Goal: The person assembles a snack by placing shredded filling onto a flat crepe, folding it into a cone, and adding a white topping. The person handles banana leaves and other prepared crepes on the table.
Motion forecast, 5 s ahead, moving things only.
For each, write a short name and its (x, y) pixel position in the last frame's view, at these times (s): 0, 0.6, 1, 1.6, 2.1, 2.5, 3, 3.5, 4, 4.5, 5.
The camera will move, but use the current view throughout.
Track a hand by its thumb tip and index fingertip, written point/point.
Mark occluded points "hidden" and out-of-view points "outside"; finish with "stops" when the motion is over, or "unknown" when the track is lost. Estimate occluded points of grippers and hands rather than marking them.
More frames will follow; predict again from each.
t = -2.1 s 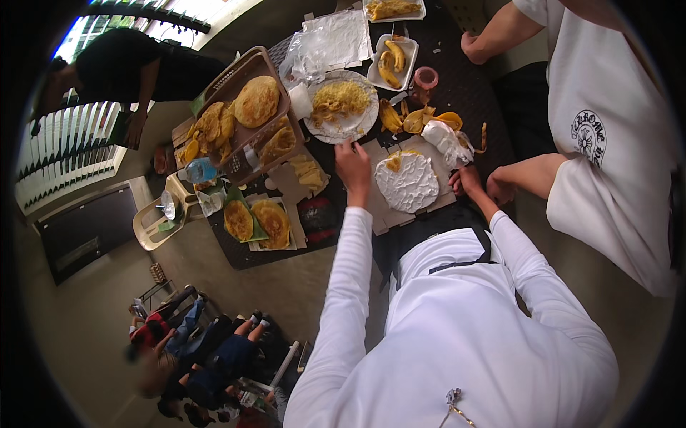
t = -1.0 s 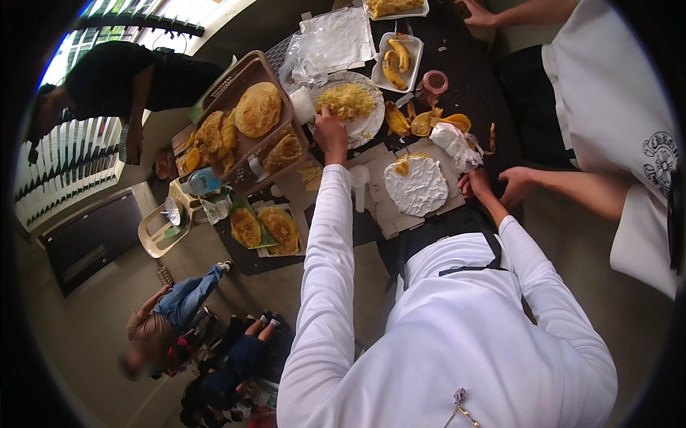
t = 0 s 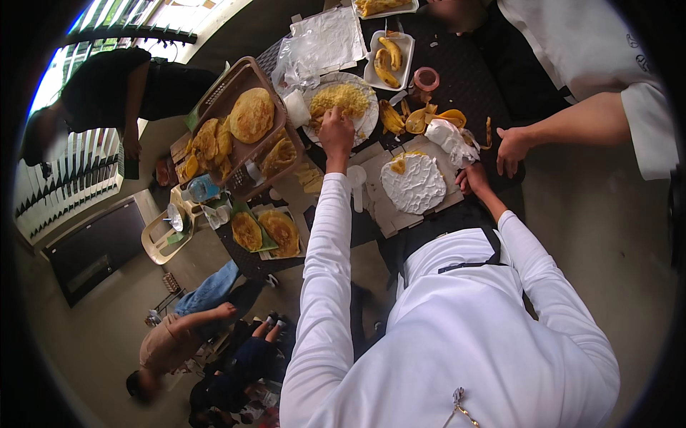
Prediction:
yellow fruit slices: hidden hidden hidden hidden hidden (379, 153) (409, 155) stops
left hand: (347, 117)/(341, 111) (340, 112)/(335, 112) (322, 114)/(318, 113) (325, 117)/(322, 116) (328, 115)/(322, 117) (378, 154)/(372, 153) (406, 165)/(402, 161) (406, 161)/(402, 154) (411, 165)/(403, 156) (410, 165)/(403, 158) (407, 168)/(405, 165)

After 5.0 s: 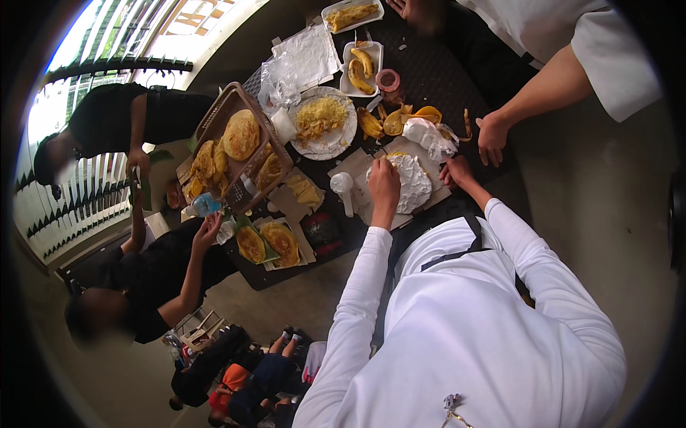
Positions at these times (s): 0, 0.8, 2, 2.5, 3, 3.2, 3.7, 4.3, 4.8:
left hand: (391, 170)/(389, 167) (380, 221)/(376, 215) (381, 220)/(377, 216) (382, 221)/(378, 216) (380, 219)/(378, 215) (378, 221)/(375, 217) (376, 217)/(372, 215) stops
right hand: (442, 153)/(442, 177) (400, 169)/(399, 159) (399, 164)/(396, 156) (399, 165)/(396, 159) (396, 164)/(394, 160) (392, 167)/(391, 164) (389, 169)/(390, 165) (390, 173)/(391, 166) (397, 172)/(399, 165)

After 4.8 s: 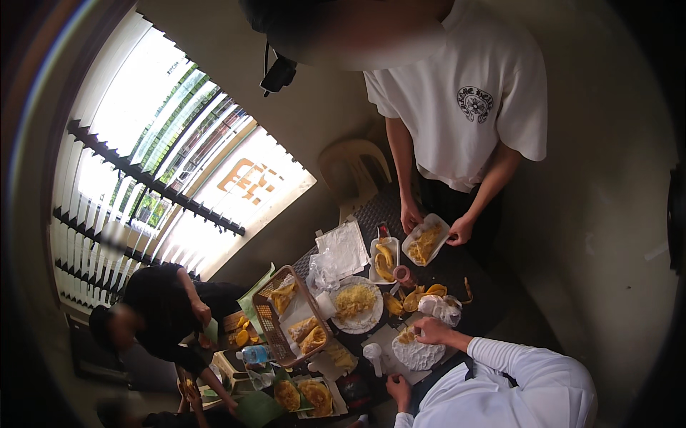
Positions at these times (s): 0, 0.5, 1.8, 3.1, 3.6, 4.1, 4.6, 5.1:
left hand: (401, 376)/(399, 376) (402, 376)/(399, 376) (405, 371)/(402, 372) (406, 371)/(401, 372) (406, 371)/(402, 372) (406, 371)/(402, 373) (370, 343)/(369, 343) (356, 311)/(352, 311)

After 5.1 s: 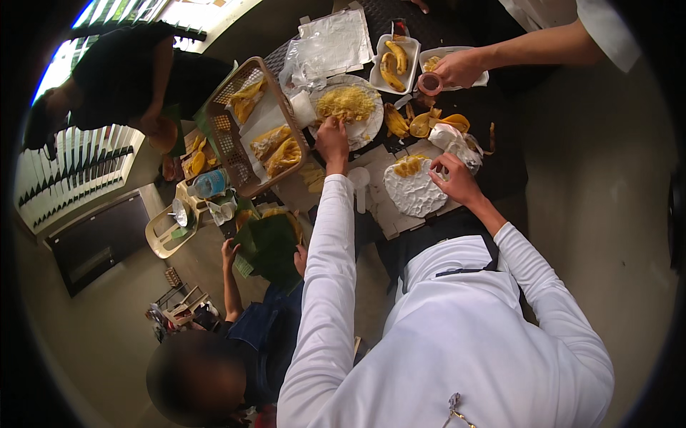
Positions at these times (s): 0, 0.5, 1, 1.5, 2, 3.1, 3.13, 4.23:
clump of yellow fruit slices: hidden hidden hidden (338, 128) (355, 129) (406, 162) (406, 163) (427, 162)
left hand: (342, 122)/(336, 121) (341, 120)/(336, 116) (342, 116)/(337, 118) (333, 120)/(335, 123) (343, 131)/(347, 131) (404, 168)/(400, 167) (404, 169)/(401, 168) (388, 176)/(383, 174)
right hand: (433, 175)/(436, 169) (434, 177)/(437, 172) (437, 179)/(440, 174) (425, 175)/(427, 170) (357, 127)/(348, 123) (407, 169)/(404, 154) (407, 171)/(405, 156) (427, 167)/(428, 160)

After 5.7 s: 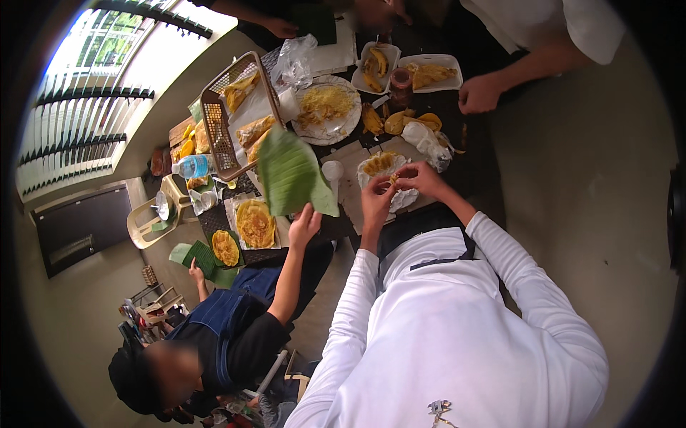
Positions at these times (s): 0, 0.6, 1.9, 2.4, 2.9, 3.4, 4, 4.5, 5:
large green banana leaf: (292, 174) (292, 174) (292, 174) (292, 174) (315, 184) (373, 139) (433, 101) (446, 115) (446, 115)
left hand: (396, 184)/(392, 177) (401, 185)/(395, 179) (390, 193)/(383, 184) (384, 201)/(376, 188) (361, 223)/(377, 201) (406, 177)/(427, 172) (475, 121)/(466, 134) (436, 161)/(440, 164) (385, 179)/(383, 175)
right hand: (397, 182)/(394, 177) (401, 184)/(398, 178) (392, 185)/(388, 177) (384, 172)/(377, 172) (386, 159)/(378, 167) (411, 179)/(404, 174) (430, 167)/(421, 165) (428, 176)/(424, 171) (390, 177)/(387, 172)

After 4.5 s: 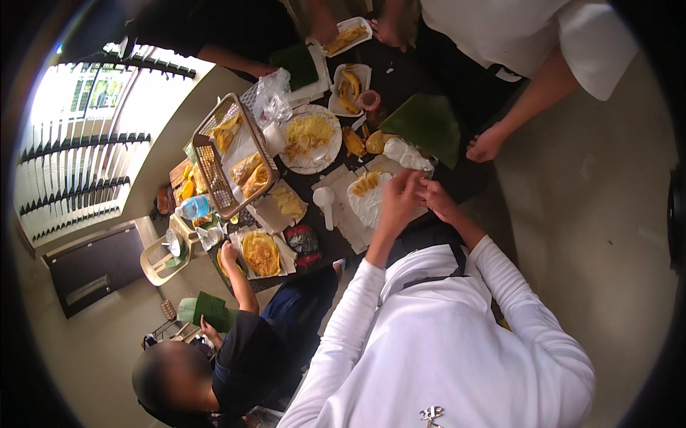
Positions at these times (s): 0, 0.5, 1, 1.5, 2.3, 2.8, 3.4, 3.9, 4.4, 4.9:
clump of yellow fruit slices: hidden (373, 192) (378, 199) (381, 200) (378, 204) (370, 207) (361, 219) (358, 217) (358, 216) (370, 204)
small yellow fruit slice: hidden hidden hidden hidden hidden (383, 196) (383, 183) (380, 179) stops
left hand: (417, 175)/(423, 177) (374, 197)/(372, 193) (379, 202)/(377, 199) (380, 202)/(380, 199) (377, 204)/(378, 203) (371, 206)/(372, 205) (361, 217)/(362, 217) (358, 217)/(360, 217) (358, 217)/(359, 216) (369, 209)/(368, 203)
right hand: (416, 188)/(412, 183) (379, 195)/(376, 190) (381, 200)/(380, 197) (386, 202)/(385, 199) (383, 203)/(383, 201) (385, 197)/(387, 194) (386, 185)/(391, 184) (385, 184)/(394, 177) (381, 186)/(390, 178) (375, 208)/(373, 204)

